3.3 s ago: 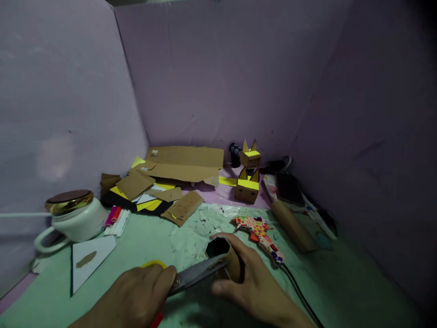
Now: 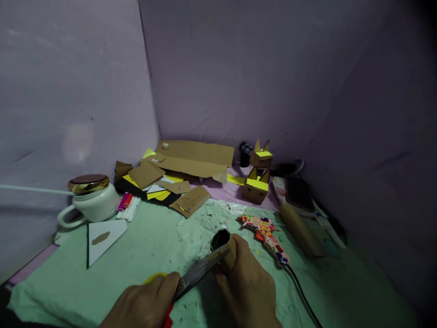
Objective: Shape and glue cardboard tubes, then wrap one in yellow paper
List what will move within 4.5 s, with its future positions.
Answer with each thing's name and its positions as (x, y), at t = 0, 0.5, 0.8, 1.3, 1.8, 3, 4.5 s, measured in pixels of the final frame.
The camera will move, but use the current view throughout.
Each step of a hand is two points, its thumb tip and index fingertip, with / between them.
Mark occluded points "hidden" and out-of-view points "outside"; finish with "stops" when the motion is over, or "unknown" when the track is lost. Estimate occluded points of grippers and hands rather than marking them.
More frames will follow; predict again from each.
brown cardboard tube: (225, 250) (229, 259) (225, 261) (225, 259) (227, 265) (227, 270) (222, 263)
right hand: (223, 262)/(222, 240) (222, 288)/(221, 268) (221, 288)/(219, 271) (224, 284)/(220, 266) (215, 301)/(215, 278) (209, 319)/(213, 287) (218, 279)/(215, 263)

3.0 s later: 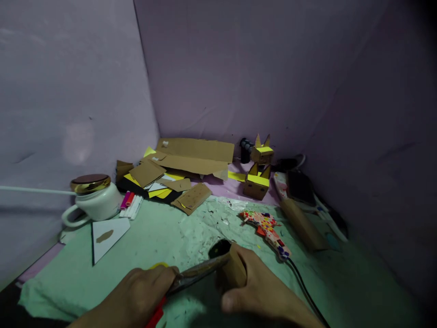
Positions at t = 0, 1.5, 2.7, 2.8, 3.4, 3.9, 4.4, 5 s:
left hand: (162, 294)/(178, 290) (155, 298)/(178, 284) (152, 303)/(176, 292) unknown
right hand: (212, 311)/(215, 281) (220, 273)/(217, 257) (223, 286)/(222, 272) (225, 283)/(222, 269) (223, 280)/(217, 261) (223, 277)/(218, 255) (223, 270)/(219, 254) (223, 269)/(222, 254)

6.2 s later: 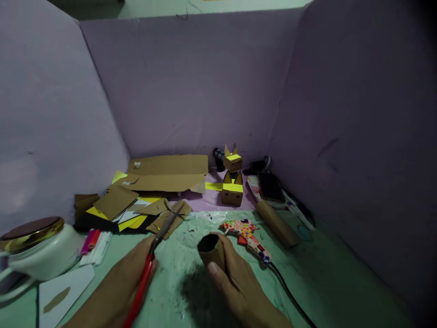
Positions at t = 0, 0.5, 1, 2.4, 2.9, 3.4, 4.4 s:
scissors with red and yellow handles: (152, 251) (179, 277) (180, 278) (135, 223) stops
brown cardboard tube: (212, 256) (214, 264) (213, 264) (205, 261) (195, 263) (192, 251) (198, 264)
brown cardboard tube: (277, 224) (277, 224) (277, 224) (277, 224) (277, 224) (287, 214) (222, 269)
left hand: (157, 255)/(166, 233) (164, 297)/(181, 261) (163, 304)/(184, 268) (134, 222)/(131, 219) (207, 282)/(206, 263) (198, 268)/(196, 251) (204, 292)/(204, 272)
right hand: (210, 265)/(207, 237) (208, 276)/(205, 252) (212, 279)/(205, 257) (209, 274)/(200, 245) (236, 234)/(232, 214) (273, 222)/(275, 208) (215, 295)/(207, 273)

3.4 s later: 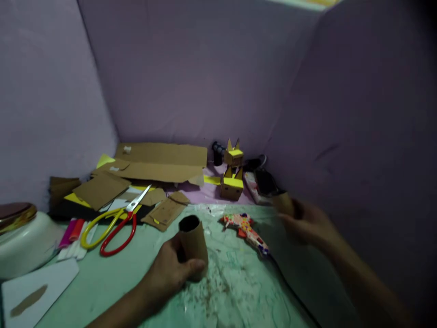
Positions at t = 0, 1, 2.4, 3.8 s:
brown cardboard tube: (195, 246) (201, 260) (190, 255) (194, 247)
brown cardboard tube: (287, 212) (226, 264) (214, 255) hidden
left hand: (203, 264)/(198, 246) (208, 288)/(208, 268) (197, 281)/(194, 271) (203, 251)/(203, 255)
right hand: (275, 219)/(275, 206) (220, 291)/(213, 269) (210, 282)/(207, 269) unknown

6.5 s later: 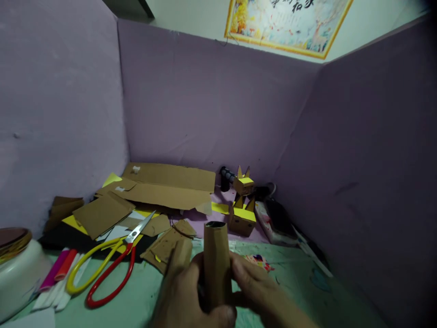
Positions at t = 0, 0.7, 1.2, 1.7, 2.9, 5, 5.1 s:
brown cardboard tube: (217, 267) (201, 255) (192, 248) (215, 286) (215, 294) (213, 291) (216, 296)
cardboard animal figure with black body: (238, 183) (237, 181) (252, 169) (246, 247) (228, 250) (242, 184) (242, 184)
right hand: (232, 258)/(214, 250) (240, 176)/(242, 174) (271, 169)/(265, 162) (266, 266)/(271, 231) (242, 311)/(252, 268) (265, 178)/(266, 174) (269, 206)/(272, 193)

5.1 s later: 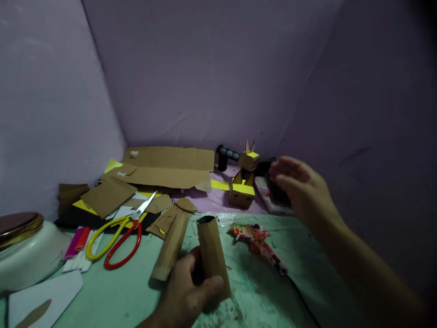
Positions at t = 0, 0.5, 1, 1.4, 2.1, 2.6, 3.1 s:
brown cardboard tube: (171, 246) (174, 245) (200, 267) (204, 271) stops
brown cardboard tube: (214, 258) (227, 267) (225, 271) (230, 279) (228, 273) stops
left hand: (224, 278)/(218, 251) (181, 230)/(168, 214) (213, 251)/(202, 230) (214, 271)/(213, 238) (202, 295)/(214, 258) (207, 295)/(215, 255) (204, 297)/(213, 253)
right hand: (266, 179)/(270, 165) (230, 259)/(221, 246) (224, 264)/(214, 255) (233, 286)/(220, 247) (226, 297)/(217, 252) stops

